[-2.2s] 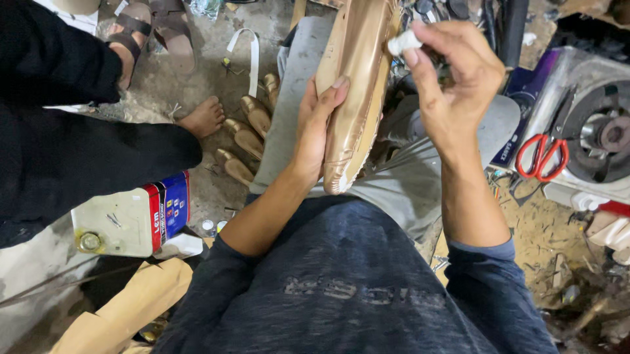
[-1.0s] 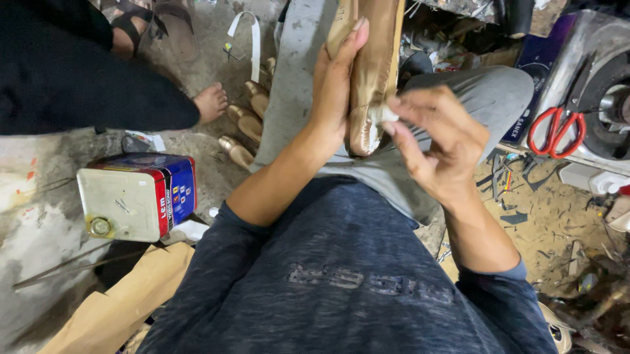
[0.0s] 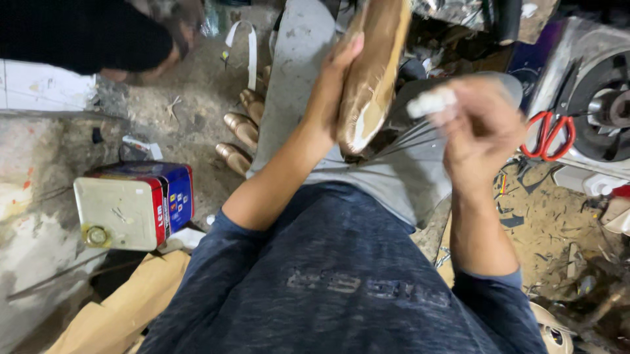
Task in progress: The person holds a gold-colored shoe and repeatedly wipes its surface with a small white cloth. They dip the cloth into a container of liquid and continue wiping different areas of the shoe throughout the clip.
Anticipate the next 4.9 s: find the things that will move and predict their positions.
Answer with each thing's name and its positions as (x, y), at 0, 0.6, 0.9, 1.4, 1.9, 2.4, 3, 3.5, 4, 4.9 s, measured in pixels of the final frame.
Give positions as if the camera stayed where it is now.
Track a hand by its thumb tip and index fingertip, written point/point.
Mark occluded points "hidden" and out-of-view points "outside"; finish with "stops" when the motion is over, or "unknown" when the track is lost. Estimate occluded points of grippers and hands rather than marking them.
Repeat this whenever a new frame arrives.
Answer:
gold shoe: (372, 69) (401, 96) (401, 99) (402, 105) (404, 109) (406, 113) (409, 114) (410, 116) (400, 121) (323, 89)
small white cloth wad: (430, 103) (513, 29) (523, 32) (438, 98) (436, 102) (442, 104) (449, 98) (446, 96) (435, 88) outside
left hand: (359, 39)/(377, 41) (395, 157)/(371, 53) (407, 162)/(381, 63) (410, 147)/(404, 79) (410, 154)/(409, 79) (410, 160)/(410, 74) (412, 162)/(416, 71) (410, 166)/(416, 69) (401, 159)/(394, 68) (269, 56)/(314, 44)
right hand: (440, 108)/(449, 93) (519, 48)/(507, 34) (528, 43)/(534, 25) (439, 103)/(454, 80) (441, 108)/(457, 89) (445, 110)/(459, 92) (457, 105)/(471, 88) (454, 100)/(468, 82) (440, 92)/(447, 82) outside

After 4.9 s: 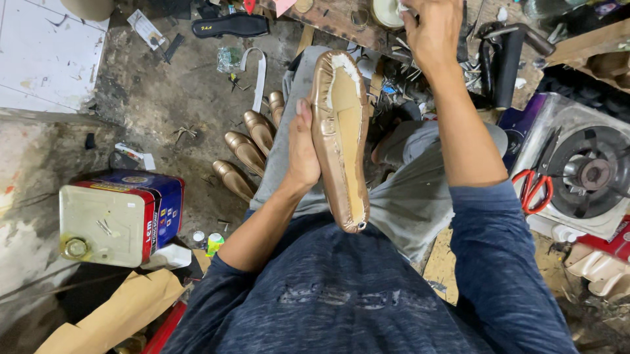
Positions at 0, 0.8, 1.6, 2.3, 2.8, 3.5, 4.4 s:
gold shoe: (341, 138) (377, 153) (369, 162) (369, 164) (357, 150) (357, 119) (374, 155)
small white cloth wad: (403, 8) (417, 104) (401, 132) (394, 135) (374, 158) (350, 204) (416, 101)
left hand: (298, 105)/(335, 96) (369, 144)/(373, 89) (358, 137)/(367, 88) (359, 120)/(369, 83) (347, 99)/(362, 75) (336, 55)/(367, 64) (365, 105)/(385, 78)
right hand: (408, 14)/(412, 1) (428, 104)/(432, 88) (411, 127)/(413, 119) (396, 139)/(402, 130) (383, 158)/(386, 147) (361, 205)/(362, 197) (416, 120)/(421, 104)

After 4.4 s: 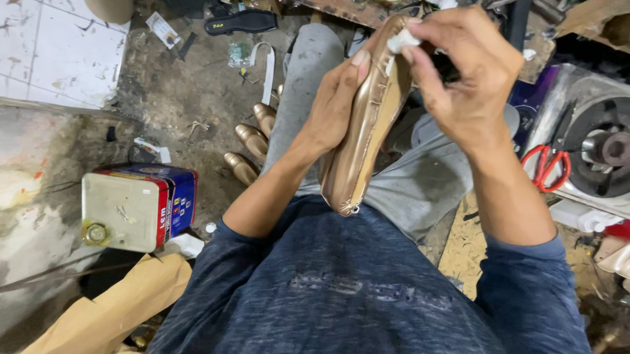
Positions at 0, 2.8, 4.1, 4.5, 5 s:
gold shoe: hidden hidden (294, 86) (328, 77) (340, 78)
small white cloth wad: (402, 41) (423, 79) outside outside (355, 58)
right hand: (404, 63)/(405, 42) (423, 73)/(427, 64) outside outside (360, 70)/(365, 51)

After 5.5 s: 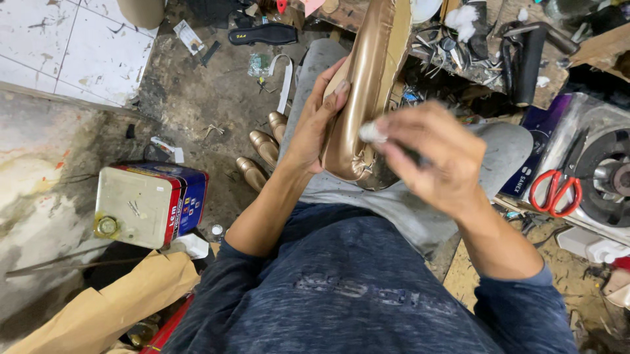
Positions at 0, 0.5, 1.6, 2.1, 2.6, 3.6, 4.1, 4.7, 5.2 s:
gold shoe: (368, 87) (386, 92) (383, 104) (377, 108) (377, 113) (376, 120) (371, 120) (382, 124) (378, 133)
small white cloth wad: (371, 133) (525, 28) (421, 106) (417, 126) (418, 126) (413, 131) (412, 120) (408, 104) (406, 63)
left hand: (340, 90)/(349, 60) (337, 101)/(371, 69) (380, 127)/(387, 86) (378, 130)/(383, 86) (379, 132)/(386, 89) (378, 143)/(383, 87) (386, 158)/(382, 94) (383, 142)/(374, 87) (359, 87)/(365, 63)
right hand: (379, 135)/(383, 121) (512, 57)/(518, 34) (427, 110)/(437, 97) (425, 124)/(431, 111) (429, 126)/(428, 110) (432, 130)/(424, 118) (422, 119)/(424, 110) (420, 97)/(423, 85) (420, 69)/(418, 55)

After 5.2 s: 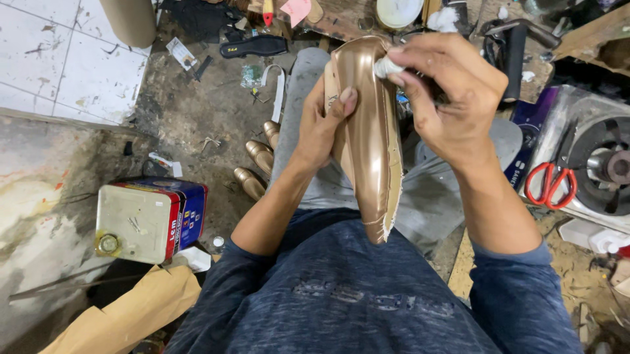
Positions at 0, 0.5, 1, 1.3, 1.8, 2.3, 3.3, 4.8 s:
gold shoe: (368, 136) (356, 127) (356, 103) (355, 106) (350, 94) (346, 91) (333, 83) (352, 76)
small white cloth wad: (387, 67) (377, 106) (397, 70) (379, 68) (356, 119) (350, 126) (428, 10) (367, 106)
left hand: (347, 92)/(351, 69) (326, 75)/(350, 73) (332, 89)/(352, 67) (338, 92)/(335, 60) (331, 77)/(320, 51) (324, 70)/(317, 56) (303, 87)/(314, 55) (343, 80)/(332, 43)
right hand: (401, 72)/(398, 59) (392, 99)/(391, 89) (401, 77)/(410, 60) (383, 79)/(391, 63) (366, 123)/(369, 110) (354, 140)/(357, 132) (427, 17)/(434, 5) (377, 113)/(378, 99)

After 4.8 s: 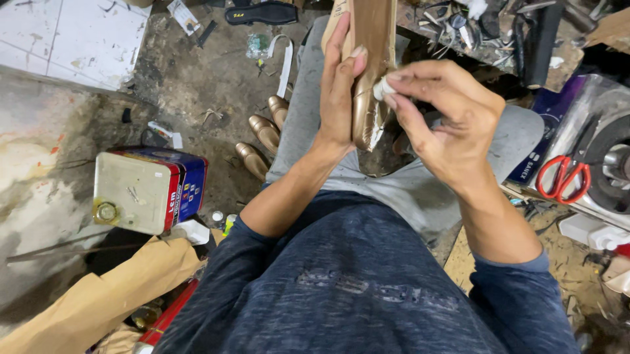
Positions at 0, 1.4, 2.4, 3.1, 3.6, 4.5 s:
gold shoe: (368, 54) (437, 90) (407, 100) (400, 106) (399, 112) (397, 120)
small white cloth wad: (384, 88) outside (432, 86) (422, 106) (427, 102) (416, 95)
left hand: (358, 58)/(349, 16) (332, 102)/(413, 38) (409, 146)/(398, 75) (403, 149)/(397, 71) (401, 155)/(401, 65) (402, 161)/(398, 59)
right hand: (394, 97)/(396, 82) outside (440, 93)/(453, 76) (431, 106)/(441, 93) (437, 101)/(447, 90) (424, 97)/(438, 89)

